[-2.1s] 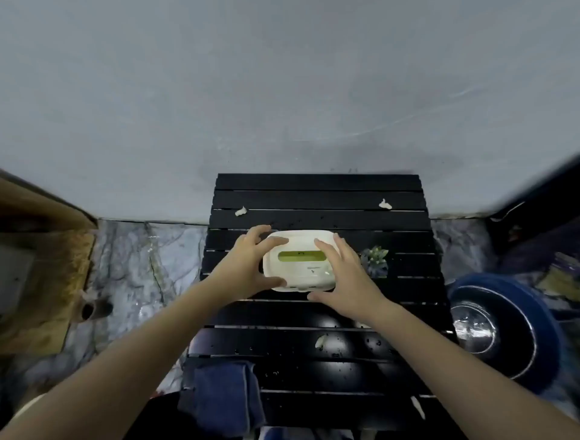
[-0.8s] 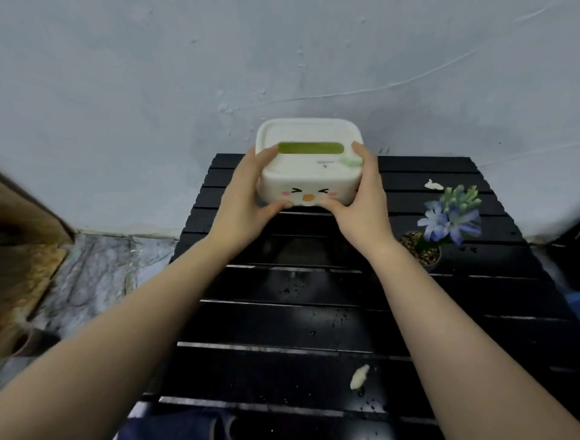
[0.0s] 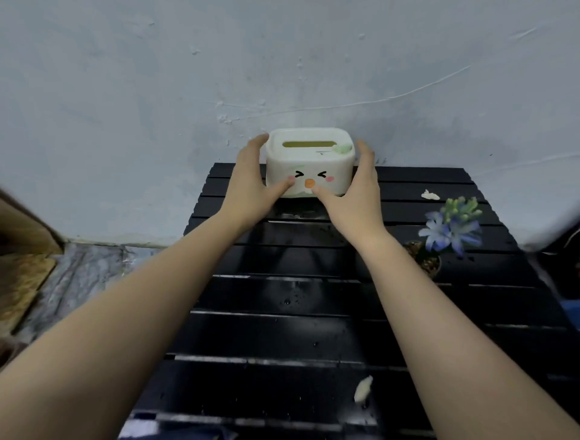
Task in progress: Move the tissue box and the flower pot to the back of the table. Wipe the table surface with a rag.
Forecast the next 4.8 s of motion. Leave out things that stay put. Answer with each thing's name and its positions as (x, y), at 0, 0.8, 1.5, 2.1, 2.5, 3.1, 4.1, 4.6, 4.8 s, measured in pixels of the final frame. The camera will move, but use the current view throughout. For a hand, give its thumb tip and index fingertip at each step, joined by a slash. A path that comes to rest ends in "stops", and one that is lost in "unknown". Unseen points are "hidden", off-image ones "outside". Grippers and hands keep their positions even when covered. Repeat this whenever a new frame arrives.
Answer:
small gray pot with a blue flower: (439, 243) (439, 243) (404, 166) (385, 152) stops
blue rag: (186, 435) (186, 435) (186, 435) (186, 435) (186, 435) (186, 435) outside (170, 316) (177, 315)
twisted white paper scrap: (199, 286) (199, 286) (199, 286) (199, 286) (199, 286) (199, 286) (199, 286) (198, 288) (241, 293)
left hand: (294, 179)/(267, 137) (366, 297)/(359, 263) (346, 251)/(344, 233) (344, 242)/(341, 227) (349, 226)/(345, 218) outside/(153, 417) (238, 334)/(262, 346) (176, 289)/(173, 288) (227, 277)/(211, 277)
right hand: (314, 184)/(354, 142) (399, 289)/(403, 246) (384, 202)/(379, 181) (369, 185)/(366, 167) (374, 218)/(378, 188) outside/(425, 394) outside/(426, 396) outside/(424, 395) outside/(425, 396)

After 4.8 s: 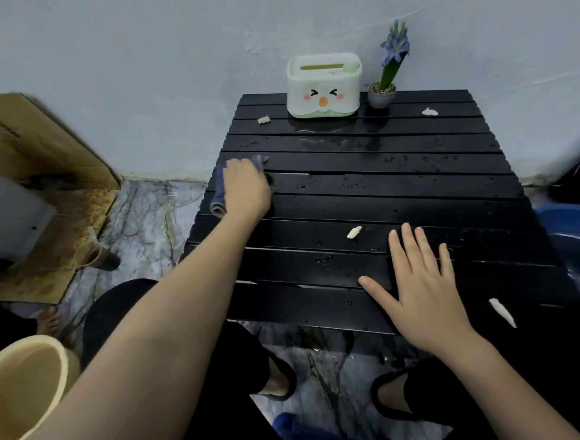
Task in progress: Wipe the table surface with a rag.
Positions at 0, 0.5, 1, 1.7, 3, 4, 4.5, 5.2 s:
blue rag: (227, 181) (333, 169) (237, 149) (396, 137) (378, 159) (321, 251) (215, 253) (239, 258)
twisted white paper scrap: (270, 179) (356, 183) (408, 195) stops
left hand: (258, 169)/(246, 172) (326, 141)/(337, 157) (241, 150)/(227, 151) (397, 119)/(399, 137) (375, 135)/(385, 150) (328, 246)/(330, 222) (221, 250)/(215, 229) (239, 262)/(236, 237)
right hand: (366, 276)/(397, 234) (367, 275)/(397, 229) (365, 258)/(402, 217) (365, 257)/(401, 220) (369, 257)/(404, 216) (390, 249)/(404, 219) (390, 248)/(404, 219) (403, 247)/(406, 220)

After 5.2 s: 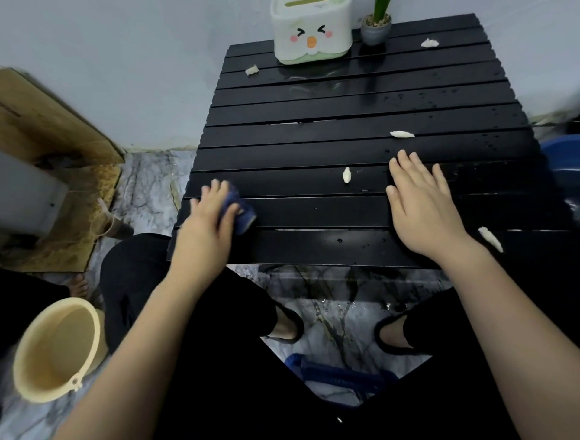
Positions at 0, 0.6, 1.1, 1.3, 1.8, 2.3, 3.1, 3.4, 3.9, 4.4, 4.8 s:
blue rag: (235, 209) (373, 215) (334, 186) (402, 181) (502, 155) (461, 162) (446, 224) (492, 212) (507, 129) (362, 142) (488, 134)
twisted white paper scrap: (402, 134) (402, 134) (402, 134) (402, 134) (402, 134) (402, 134) (402, 134) (402, 134) (402, 134) (402, 134) (517, 126)
twisted white paper scrap: (347, 175) (347, 175) (354, 174) (424, 171) (562, 174) hidden hidden hidden hidden hidden hidden
long twisted white paper scrap: (490, 239) (490, 239) (490, 239) (490, 239) (490, 239) (490, 239) (499, 239) (548, 215) hidden hidden hidden
left hand: (233, 209)/(228, 186) (372, 211)/(370, 180) (341, 187)/(343, 160) (410, 179)/(416, 155) (553, 169)/(561, 146) (462, 158)/(479, 132) (483, 240)/(481, 212) (540, 215)/(531, 184) (513, 117)/(511, 93) (366, 140)/(368, 120) (504, 133)/(512, 114)
right hand: (393, 185)/(397, 159) (446, 172)/(448, 144) (522, 191)/(541, 160) (526, 196)/(545, 165) (546, 218)/(572, 188) (549, 217)/(575, 188) (564, 225)/outside (567, 237)/(568, 224) (564, 226)/(570, 209) (553, 209)/(570, 194) (552, 210)/(564, 199)

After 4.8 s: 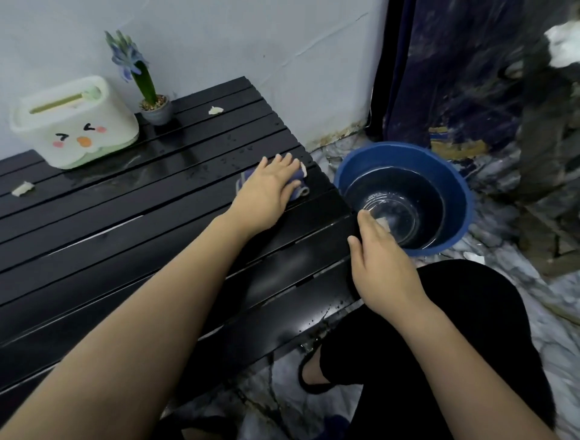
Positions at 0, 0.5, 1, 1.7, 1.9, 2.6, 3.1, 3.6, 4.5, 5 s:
blue rag: (286, 183) (189, 171) (194, 182) (168, 149) (172, 168) (246, 144) (303, 217) (243, 368) (351, 275) (334, 187)
left hand: (295, 180)/(296, 161) (181, 168)/(178, 158) (211, 165)/(194, 157) (193, 145)/(170, 134) (211, 139)/(199, 132) (261, 137)/(256, 124) (311, 224)/(308, 196) (259, 373)/(263, 314) (355, 286)/(348, 248) (342, 192)/(326, 163)
right hand: (352, 237)/(359, 220) (342, 229)/(353, 204) (334, 225)/(346, 198) (333, 225)/(345, 197) (332, 223)/(345, 197) (341, 230)/(352, 198) (358, 232)/(356, 205) (359, 232)/(356, 204) (383, 260)/(378, 235) (380, 253)/(379, 229)

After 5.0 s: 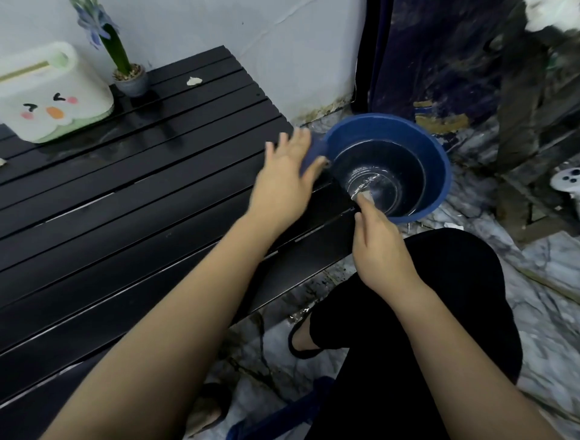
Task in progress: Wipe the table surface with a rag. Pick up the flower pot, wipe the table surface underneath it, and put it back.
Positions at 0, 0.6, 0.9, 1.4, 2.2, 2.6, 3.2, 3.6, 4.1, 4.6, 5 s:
small gray pot with a blue flower: (117, 52) (117, 52) (117, 52) (117, 52) (117, 52) (117, 52) (117, 52) (158, 37) outside outside outside
blue rag: (314, 152) (321, 154) (302, 149) (301, 221) (224, 262) (109, 150) (141, 152) (129, 118) (157, 76) (210, 74) (196, 74)
crumpled white paper scrap: (194, 81) (194, 81) (194, 81) (194, 81) (194, 81) (194, 81) (194, 81) (194, 81) (194, 81) (223, 88) (250, 130)
left hand: (321, 156)/(305, 128) (328, 157)/(319, 133) (306, 154)/(294, 127) (307, 227)/(307, 190) (232, 270)/(221, 226) (113, 148)/(95, 127) (146, 142)/(135, 128) (132, 117)/(114, 106) (162, 81)/(152, 75) (213, 73)/(220, 67) (199, 71)/(206, 64)
right hand: (359, 215)/(358, 194) (353, 208)/(353, 189) (351, 205)/(350, 190) (348, 203)/(350, 188) (266, 213)/(267, 184) (173, 130)/(171, 106) (120, 96)/(107, 70) (151, 81)/(138, 57) (176, 42)/(165, 15) (181, 24)/outside (171, 32)/(158, 5)

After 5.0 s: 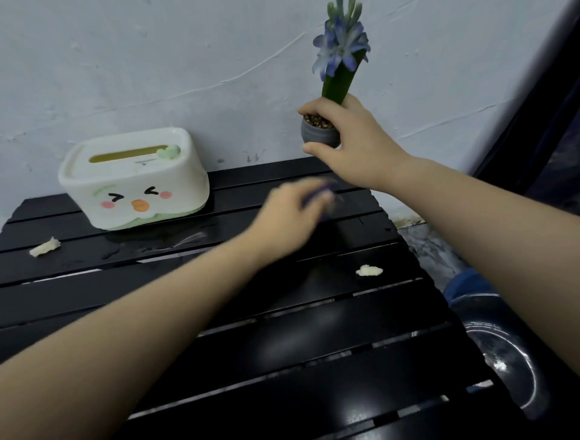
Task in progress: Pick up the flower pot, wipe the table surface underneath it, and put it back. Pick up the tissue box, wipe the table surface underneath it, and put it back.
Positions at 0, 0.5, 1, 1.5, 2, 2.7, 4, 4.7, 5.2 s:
white tissue box with a cartoon face: (136, 180) (136, 180) (136, 180) (136, 180) (136, 180) (136, 180) (92, 86) (115, 142) (141, 189)
small gray pot with a blue flower: (334, 88) (337, 87) (326, 85) (306, 148) (296, 155) stops
blue rag: (319, 194) (353, 197) (305, 187) (342, 280) (239, 258) outside (34, 208) (239, 229) (223, 308)
crumpled white paper scrap: (44, 247) (44, 247) (44, 247) (44, 247) (44, 247) (44, 247) (44, 247) (44, 247) (249, 328)
left hand: (326, 194)/(334, 184) (357, 200)/(366, 196) (308, 184)/(315, 173) (344, 272)/(361, 257) (241, 247)/(251, 224) outside (32, 211)/(30, 212) (236, 233)/(249, 215) (220, 303)/(242, 277)
right hand: (306, 146)/(301, 115) (310, 143)/(305, 114) (298, 144)/(293, 115) (288, 198)/(281, 171) (286, 205)/(284, 166) (129, 212)/(161, 131) (99, 130)/(137, 46) (122, 175)/(144, 98) (148, 220)/(165, 153)

